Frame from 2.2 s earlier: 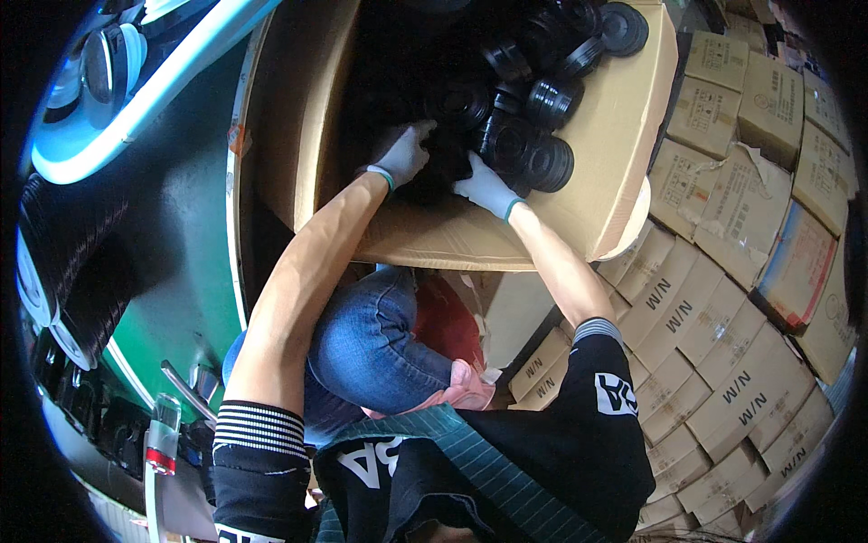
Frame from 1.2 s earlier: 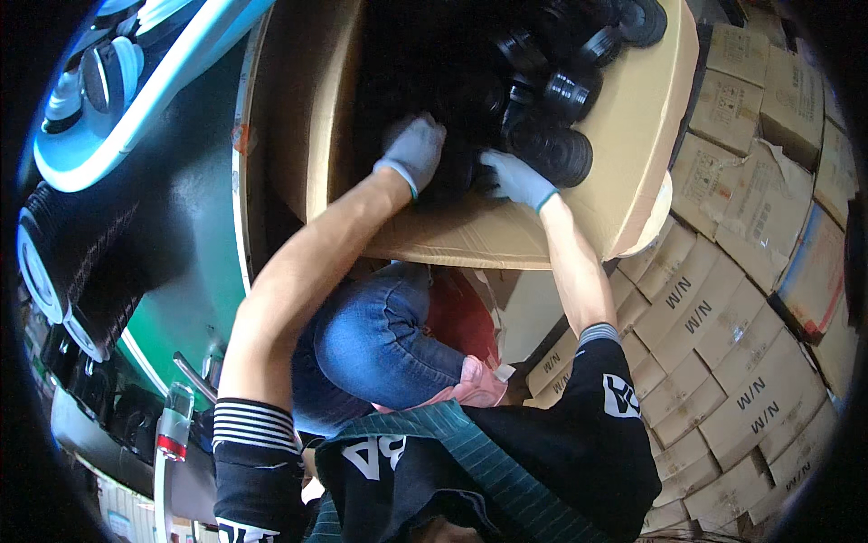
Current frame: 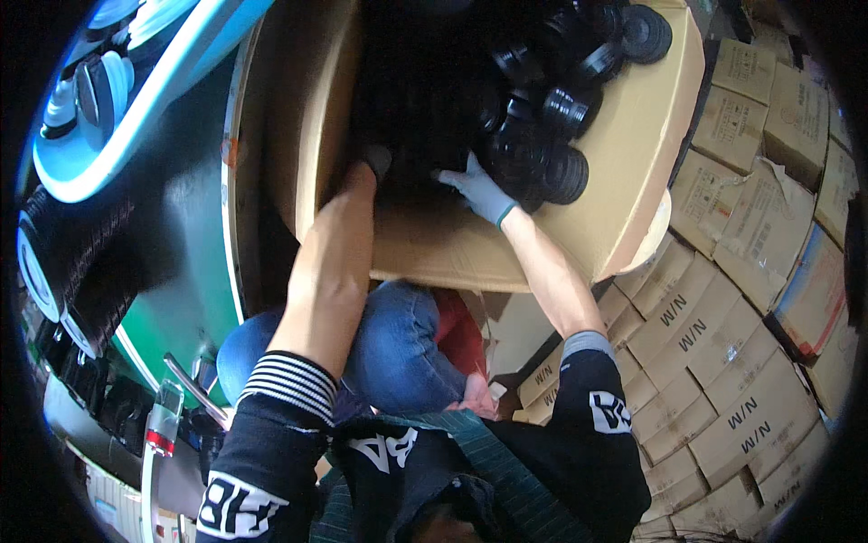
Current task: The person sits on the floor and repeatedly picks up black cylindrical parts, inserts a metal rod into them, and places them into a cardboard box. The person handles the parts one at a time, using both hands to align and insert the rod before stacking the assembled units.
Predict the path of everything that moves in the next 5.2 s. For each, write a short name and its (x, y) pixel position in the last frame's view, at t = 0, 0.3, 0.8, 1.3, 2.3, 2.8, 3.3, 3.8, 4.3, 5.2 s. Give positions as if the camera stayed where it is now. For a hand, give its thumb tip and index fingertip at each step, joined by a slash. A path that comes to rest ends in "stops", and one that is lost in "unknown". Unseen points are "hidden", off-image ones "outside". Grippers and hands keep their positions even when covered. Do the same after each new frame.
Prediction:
stack of black plastic base caps: (418, 171) (418, 170) (442, 197) (306, 320) (166, 292) (130, 352) (123, 326) stops
black round base cap: hidden hidden hidden hidden hidden (124, 329) (106, 347) stops
left hand: (398, 141)/(380, 139) (397, 141)/(379, 144) (417, 135)/(407, 147) (217, 179)/(259, 158) (155, 277)/(160, 248) (120, 339)/(129, 271) (138, 333)/(163, 293) (227, 384)/(223, 353) (235, 382)/(225, 355) (242, 385)/(231, 358)
right hand: (435, 174)/(461, 143) (440, 171)/(456, 148) (483, 181)/(474, 170) (358, 334)/(345, 201) unknown

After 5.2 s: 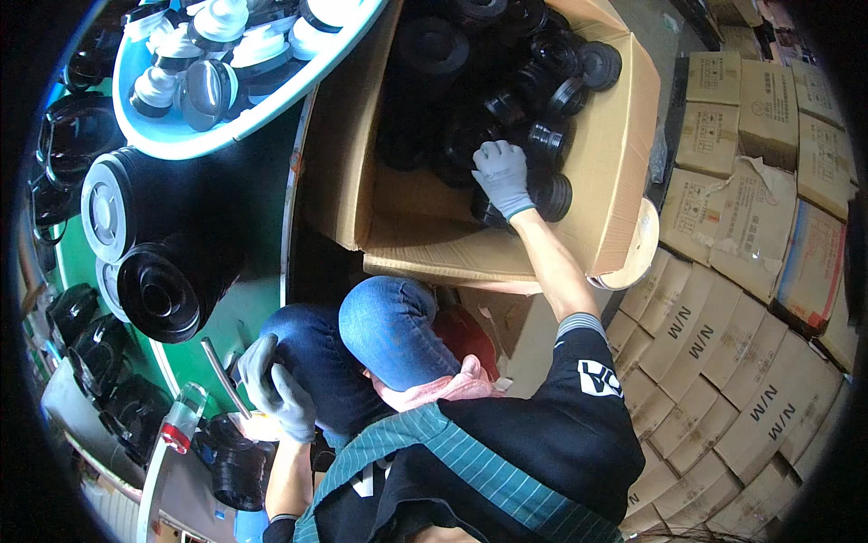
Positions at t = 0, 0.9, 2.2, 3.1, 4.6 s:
right hand: (473, 172)/(478, 159) (424, 187)/(414, 152) (431, 170)/(427, 160) (427, 138)/(438, 133) (461, 196)/(457, 175)

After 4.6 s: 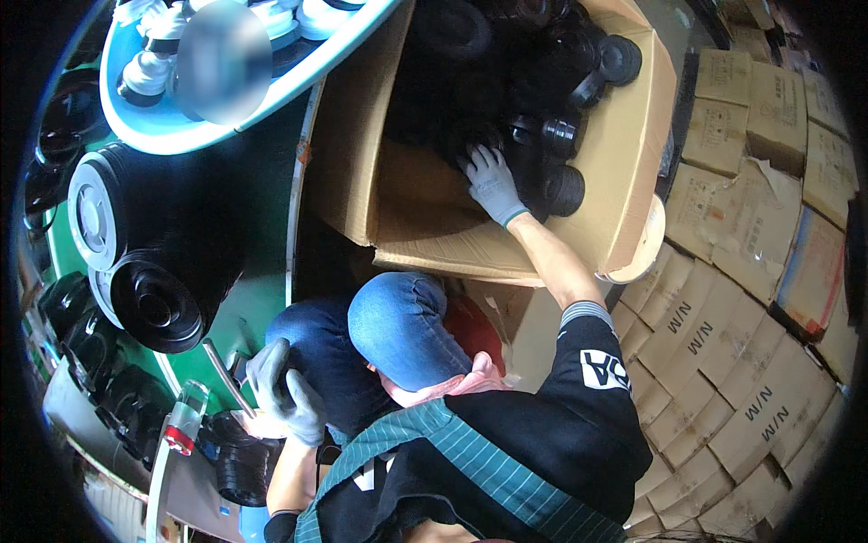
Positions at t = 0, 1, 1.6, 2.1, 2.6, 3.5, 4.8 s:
black thermos jug: hidden hidden hidden hidden hidden (121, 407) (309, 457)
left hand: (291, 369)/(281, 345) (295, 367)/(280, 344) (294, 367)/(280, 344) (320, 360)/(308, 341) (301, 334)/(287, 319) (107, 358)/(94, 352) (303, 428)/(290, 400)
right hand: (470, 183)/(466, 162) (477, 113)/(489, 106) (467, 179)/(474, 172) (458, 178)/(464, 166) outside (366, 542)/(367, 538) (391, 506)/(338, 527)

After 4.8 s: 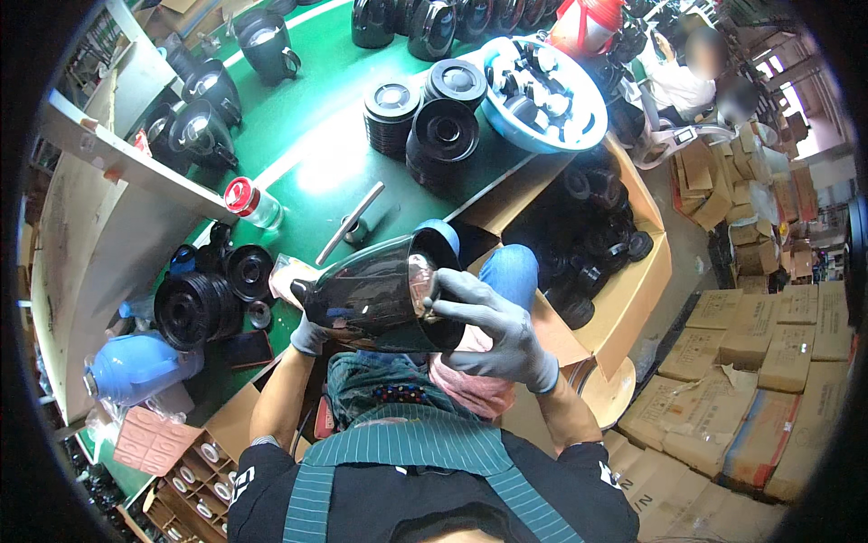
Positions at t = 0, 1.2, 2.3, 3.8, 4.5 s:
black round base cap: (446, 130) (461, 277) (496, 332) (523, 307) (444, 323)
black thermos jug: (380, 293) (397, 288) (413, 327) (444, 326) (440, 352)
left hand: (351, 302)/(360, 279) (361, 320)/(370, 290) (366, 314)/(378, 287) (398, 334)/(407, 303) (351, 220)/(333, 200)
right hand: (449, 355)/(438, 296) (466, 351)/(469, 290) (496, 286)/(472, 294) (517, 284)/(495, 258) (465, 295)/(459, 265)

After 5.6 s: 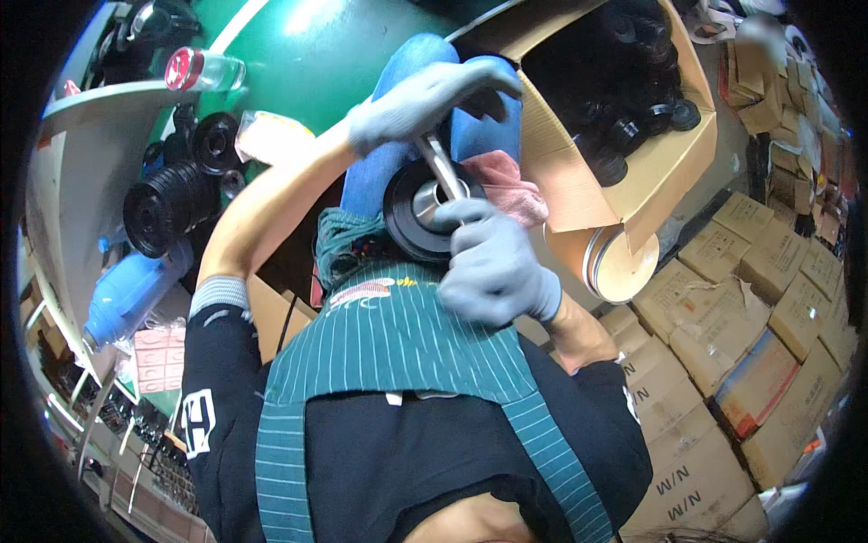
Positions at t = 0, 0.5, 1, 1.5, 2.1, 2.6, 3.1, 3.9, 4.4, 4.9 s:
black round base cap: (431, 209) (436, 198) (444, 190) (417, 199) (436, 189) outside hidden hidden hidden hidden
black thermos jug: (426, 233) (426, 233) (426, 233) (426, 233) (428, 217) outside hidden outside stops
black thermos jug: outside outside outside outside outside outside outside outside (340, 111) (319, 110)
metal T-handle wrench: (442, 170) (439, 192) (422, 151) (417, 154) (304, 61) stops
left hand: (488, 83)/(521, 92) (463, 48)/(484, 34) (443, 176)/(394, 175) (408, 118)/(403, 124) (303, 91)/(299, 93) (269, 61)/(233, 30) unknown
right hand: (445, 312)/(461, 296) (539, 66)/(416, 71) (427, 109)/(429, 106) (444, 170)/(454, 164) (433, 257)/(463, 178) outside (516, 84)/(457, 77) (268, 21)/outside (385, 186)/(398, 148) outside

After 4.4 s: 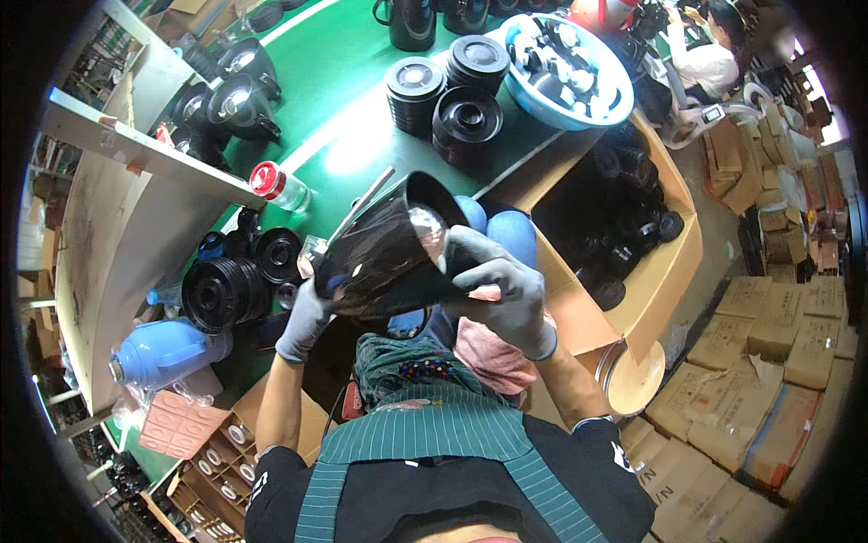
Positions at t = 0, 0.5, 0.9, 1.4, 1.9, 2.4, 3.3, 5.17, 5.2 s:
black round base cap: (469, 115) (470, 117) (473, 141) (470, 239) (492, 251) (493, 267) (470, 367) (506, 285) (505, 282)
black thermos jug: (387, 251) (358, 243) (377, 251) (401, 258) (400, 259) (396, 270) (404, 349) (422, 288) (421, 284)
left hand: (344, 294)/(343, 265) (342, 268)/(351, 255) (353, 288)/(360, 273) (375, 290)/(381, 275) (329, 253)/(340, 248) (337, 250)/(349, 230) (438, 359)/(459, 327) (341, 269)/(363, 252) (351, 275)/(371, 255)
right hand: (443, 311)/(457, 284) (486, 117)/(512, 116) (471, 151)/(484, 131) (471, 310)/(479, 260) (484, 302)/(509, 195) (488, 330)/(494, 211) (461, 421)/(421, 375) (509, 279)/(501, 218) (512, 272)/(501, 217)

